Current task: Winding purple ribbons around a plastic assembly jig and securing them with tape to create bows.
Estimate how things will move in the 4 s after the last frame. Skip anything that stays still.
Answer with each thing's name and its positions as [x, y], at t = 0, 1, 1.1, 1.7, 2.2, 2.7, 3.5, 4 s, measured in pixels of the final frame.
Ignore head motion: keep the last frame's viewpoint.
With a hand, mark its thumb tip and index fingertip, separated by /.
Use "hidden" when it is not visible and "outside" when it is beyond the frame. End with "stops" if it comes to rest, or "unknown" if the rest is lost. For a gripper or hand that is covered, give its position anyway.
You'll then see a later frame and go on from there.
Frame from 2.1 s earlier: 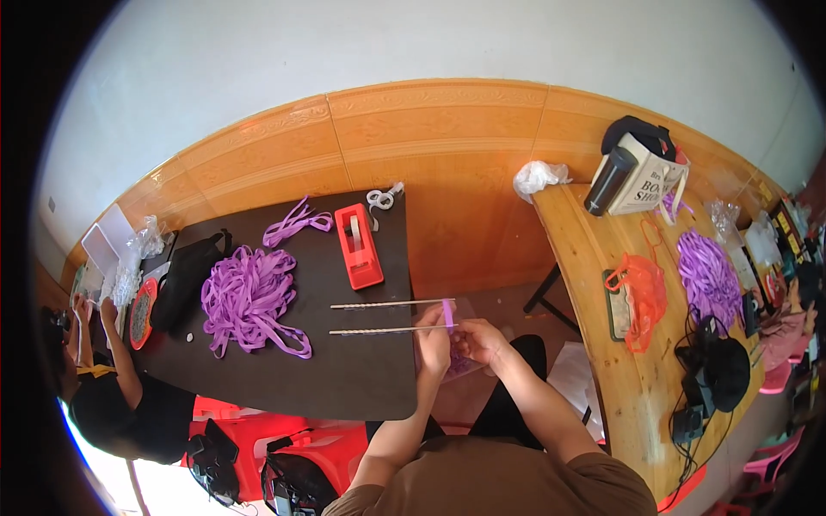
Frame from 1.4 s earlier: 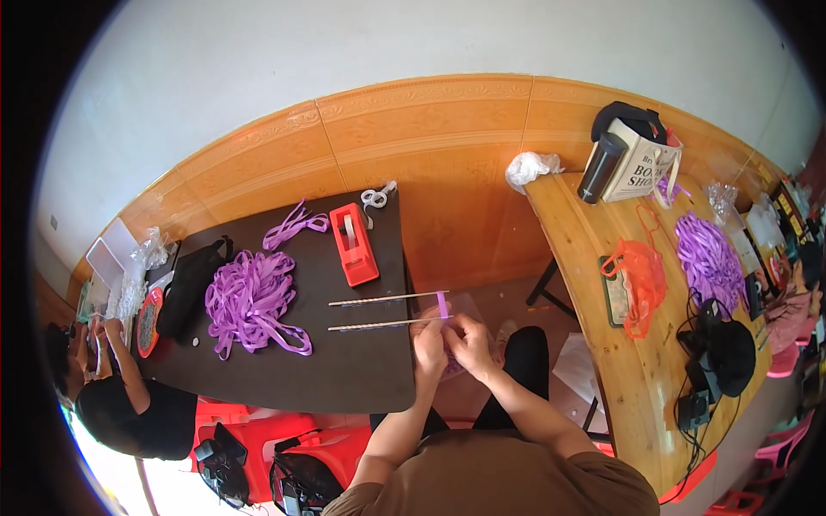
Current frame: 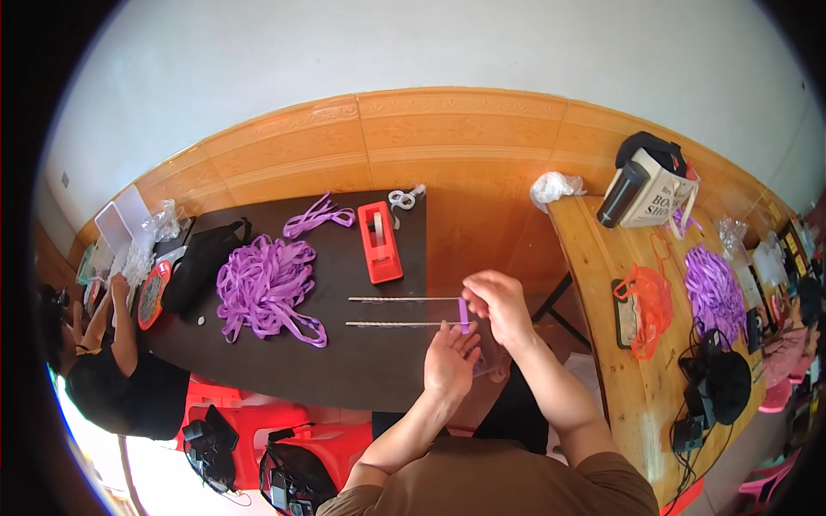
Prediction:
piece of clear tape: hidden hidden [387, 261] [398, 266] [461, 299] [461, 306] hidden hidden
left hand: [444, 325]/[465, 324] [449, 328]/[470, 318] [448, 328]/[470, 319] [445, 329]/[467, 321] [440, 319]/[467, 323] [442, 313]/[460, 330] [453, 309]/[457, 313] [454, 312]/[456, 313]
right hand: [471, 280]/[467, 284] [387, 265]/[387, 268] [389, 268]/[390, 272] [400, 271]/[407, 279] [471, 310]/[479, 308] [469, 312]/[472, 312] [468, 310]/[474, 308] [467, 309]/[479, 309]

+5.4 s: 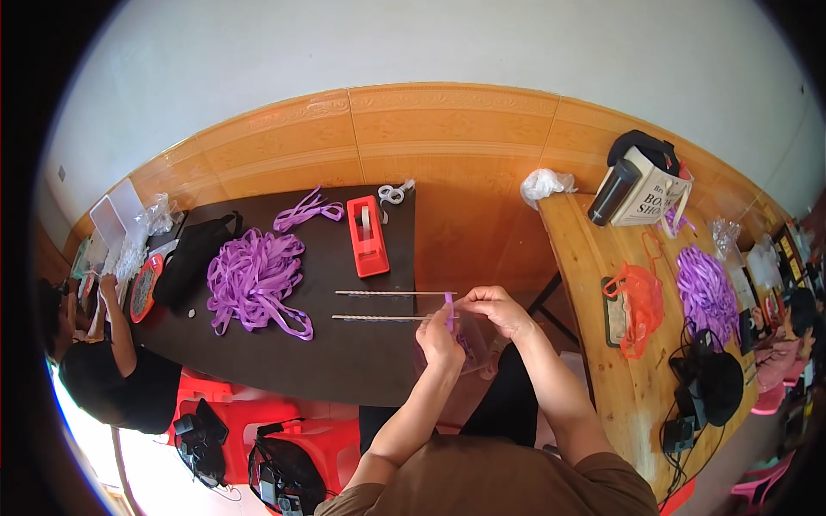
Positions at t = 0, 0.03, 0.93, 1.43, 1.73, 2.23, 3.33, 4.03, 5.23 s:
purple ribbon: hidden hidden hidden hidden hidden hidden hidden [289, 317] [502, 355]
left hand: [444, 307]/[444, 311] [444, 308]/[444, 311] [449, 313]/[449, 322] [450, 315]/[450, 315] [449, 312]/[450, 313] [450, 312]/[448, 317] [492, 366]/[497, 360] [343, 344]/[340, 343] [483, 367]/[489, 350]
right hand: [464, 305]/[461, 307] [464, 306]/[460, 307] [454, 290]/[447, 288] [444, 307]/[444, 307] [444, 310]/[448, 308] [449, 304]/[451, 307] [453, 298]/[450, 291] [490, 308]/[487, 302] [507, 362]/[501, 355]

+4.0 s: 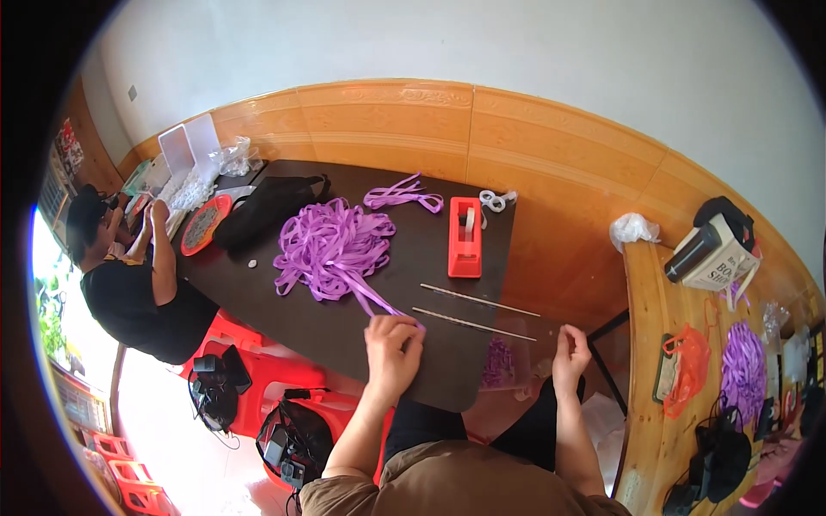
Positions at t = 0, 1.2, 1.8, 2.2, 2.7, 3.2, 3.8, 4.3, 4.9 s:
purple ribbon: [370, 297] [571, 386] [541, 374] [528, 323] [519, 328] [511, 356] [506, 365] [509, 379] [510, 379]
left hand: [419, 338]/[417, 336] [551, 393]/[559, 378] [539, 368]/[543, 367] [528, 337]/[531, 332] [516, 346]/[520, 343] [514, 370]/[520, 369] [509, 381]/[514, 379] [520, 366]/[521, 355] [519, 359]/[527, 355]
right hand: [562, 336]/[561, 330] [575, 394]/[573, 387] [565, 356]/[561, 345] [541, 312]/[539, 306] [515, 333]/[512, 329] [501, 383]/[498, 380] [482, 421]/[481, 419] [482, 446]/[476, 441] [484, 450]/[476, 443]

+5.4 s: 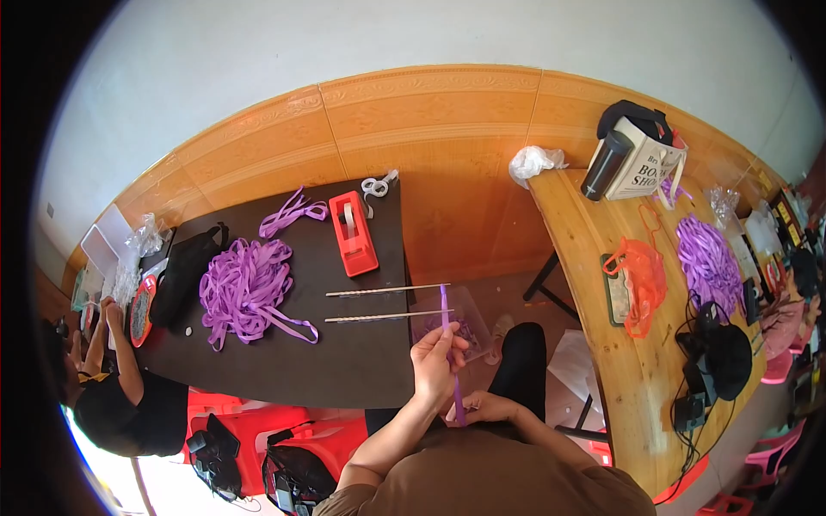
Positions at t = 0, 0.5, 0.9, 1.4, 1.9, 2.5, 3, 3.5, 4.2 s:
purple ribbon: [449, 346] [448, 332] [432, 254] [443, 275] [440, 295] [441, 309] [442, 317] [446, 323] [447, 328]
left hand: [447, 331]/[458, 326] [448, 345]/[463, 343] [381, 319]/[371, 277] [459, 334]/[464, 327] [444, 293]/[445, 283] [437, 293]/[443, 288] [440, 294]/[446, 287] [442, 296]/[446, 290] [449, 328]/[454, 323]
right hand: [459, 422]/[452, 419] [453, 332]/[446, 315] [439, 274]/[440, 284] [437, 258]/[438, 267] [447, 292]/[447, 295] [449, 330]/[451, 309] [444, 345]/[442, 344] [450, 357]/[442, 360] [452, 373]/[443, 374]

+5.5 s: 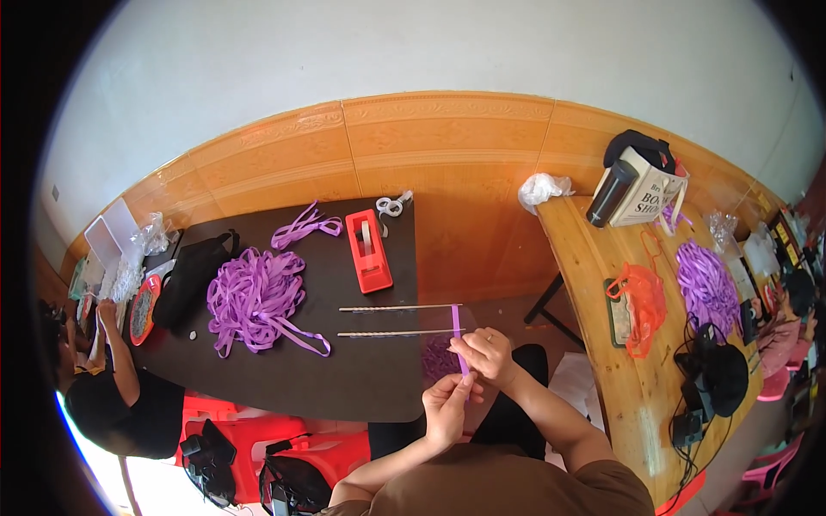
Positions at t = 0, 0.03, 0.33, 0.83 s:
purple ribbon: [458, 338] [459, 338] [462, 292] [457, 300]
left hand: [467, 378]/[478, 379] [467, 378]/[478, 377] [472, 371]/[477, 357] [455, 330]/[458, 322]
right hand: [458, 353]/[458, 343] [458, 352]/[458, 341] [453, 298]/[458, 304] [448, 289]/[459, 293]

